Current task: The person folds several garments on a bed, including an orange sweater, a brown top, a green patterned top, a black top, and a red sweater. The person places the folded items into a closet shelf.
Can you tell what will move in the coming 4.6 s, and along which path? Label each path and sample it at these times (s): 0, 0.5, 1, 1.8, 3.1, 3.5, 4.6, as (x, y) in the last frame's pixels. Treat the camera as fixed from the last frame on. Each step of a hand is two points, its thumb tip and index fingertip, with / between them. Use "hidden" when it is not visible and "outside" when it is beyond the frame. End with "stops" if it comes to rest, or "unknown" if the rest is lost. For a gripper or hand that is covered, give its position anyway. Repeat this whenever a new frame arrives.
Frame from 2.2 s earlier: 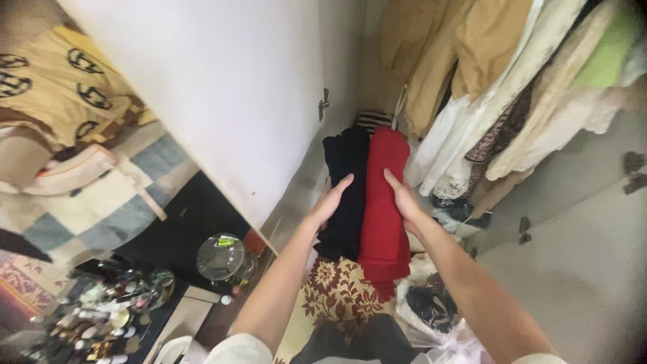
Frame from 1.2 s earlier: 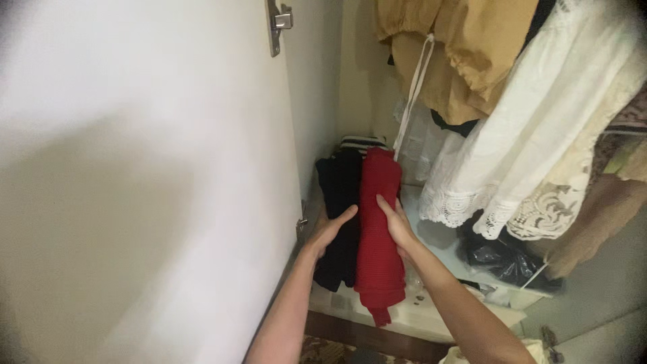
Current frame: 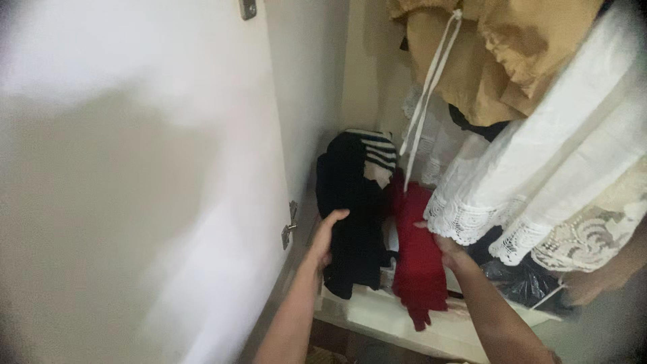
rolled red sweater: (419, 251) (413, 217) (411, 209) (416, 231) stops
rolled black top: (352, 215) (353, 216) (356, 217) (393, 245) (468, 252) stops
left hand: (344, 212)/(353, 214) (347, 211)/(357, 214) (350, 213)/(349, 213) (397, 231)/(369, 225) (357, 224)/(344, 207) (352, 259)/(335, 232) unknown
right hand: (422, 223)/(425, 223) (387, 234)/(421, 207) (405, 240)/(411, 207) (391, 265)/(412, 246) (412, 238)/(418, 225) (409, 273)/(413, 253) unknown

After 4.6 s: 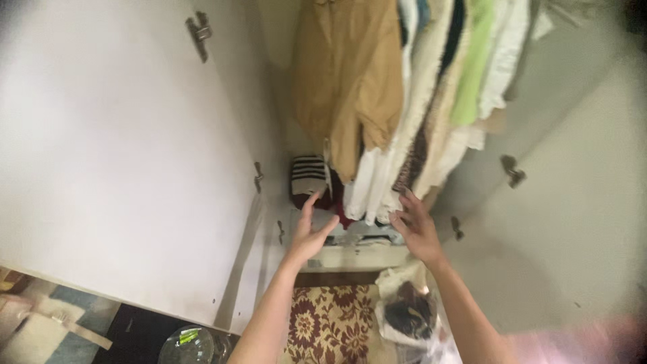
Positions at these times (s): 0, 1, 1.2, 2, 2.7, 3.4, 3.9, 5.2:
left hand: (337, 219)/(318, 193) outside outside outside unknown
right hand: (393, 217)/(408, 193) outside outside unknown

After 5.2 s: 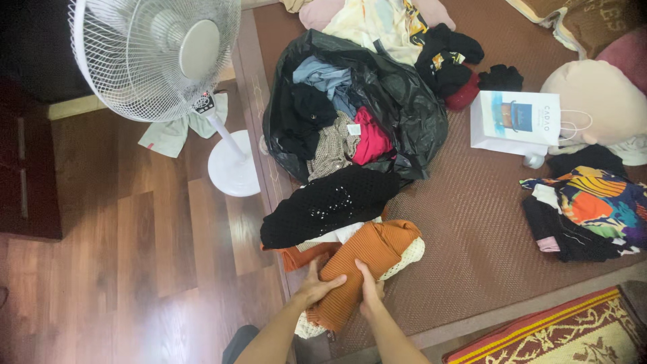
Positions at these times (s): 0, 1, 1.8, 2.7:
folded orange sweater and cream knit bundle: (362, 273) (486, 295) outside outside
left hand: (346, 278)/(322, 262) (378, 259)/(369, 253) (338, 281)/(340, 279) outside
right hand: (360, 263)/(366, 266) (519, 290)/(487, 288) outside unknown

